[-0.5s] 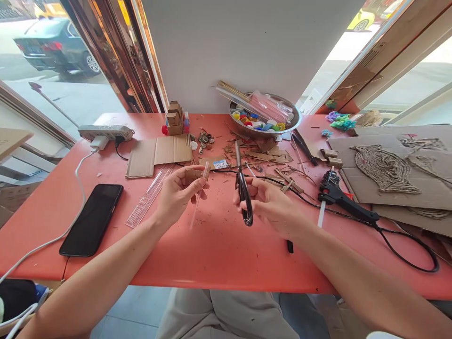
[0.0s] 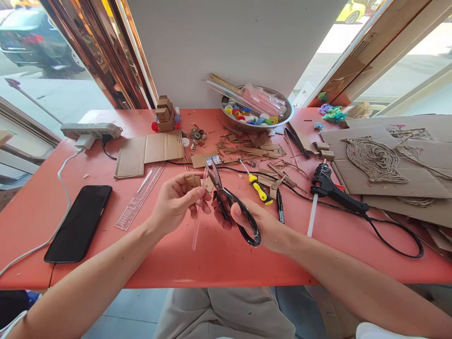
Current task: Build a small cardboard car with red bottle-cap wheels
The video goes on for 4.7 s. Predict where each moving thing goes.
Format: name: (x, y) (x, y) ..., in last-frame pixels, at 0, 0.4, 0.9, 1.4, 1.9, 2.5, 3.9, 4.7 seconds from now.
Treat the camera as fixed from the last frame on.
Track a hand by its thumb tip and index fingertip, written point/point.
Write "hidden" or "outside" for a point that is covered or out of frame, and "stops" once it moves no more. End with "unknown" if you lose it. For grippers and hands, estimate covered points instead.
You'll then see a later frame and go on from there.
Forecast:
small folded cardboard piece: (200, 182) (201, 185) (200, 186) (200, 187) (195, 180) (178, 165) (180, 162) (181, 162)
translucent pink straw: (200, 209) (199, 216) (198, 221) (195, 224) (201, 200) (207, 179) (201, 188) (190, 171)
left hand: (216, 189)/(205, 181) (221, 193)/(200, 196) (223, 195)/(201, 199) (222, 197)/(198, 204) (212, 183)/(205, 184) (186, 163)/(193, 163) (193, 173)/(203, 163) (200, 180)/(213, 169)
right hand: (229, 204)/(224, 214) (227, 207)/(216, 208) (224, 210)/(216, 209) (218, 209)/(218, 211) (211, 206)/(220, 203) (205, 219)/(225, 207) (201, 215)/(221, 213) (223, 194)/(222, 190)

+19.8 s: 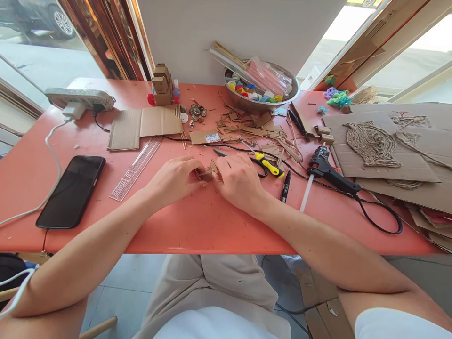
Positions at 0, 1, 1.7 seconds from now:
small folded cardboard piece: (208, 172) (202, 170) (185, 135)
translucent pink straw: hidden (226, 173) (205, 113)
left hand: (200, 180)/(201, 177) (194, 175)/(197, 165) (187, 133)/(186, 134)
right hand: (210, 171)/(210, 172) (247, 172)/(251, 172) (228, 179)/(240, 176)

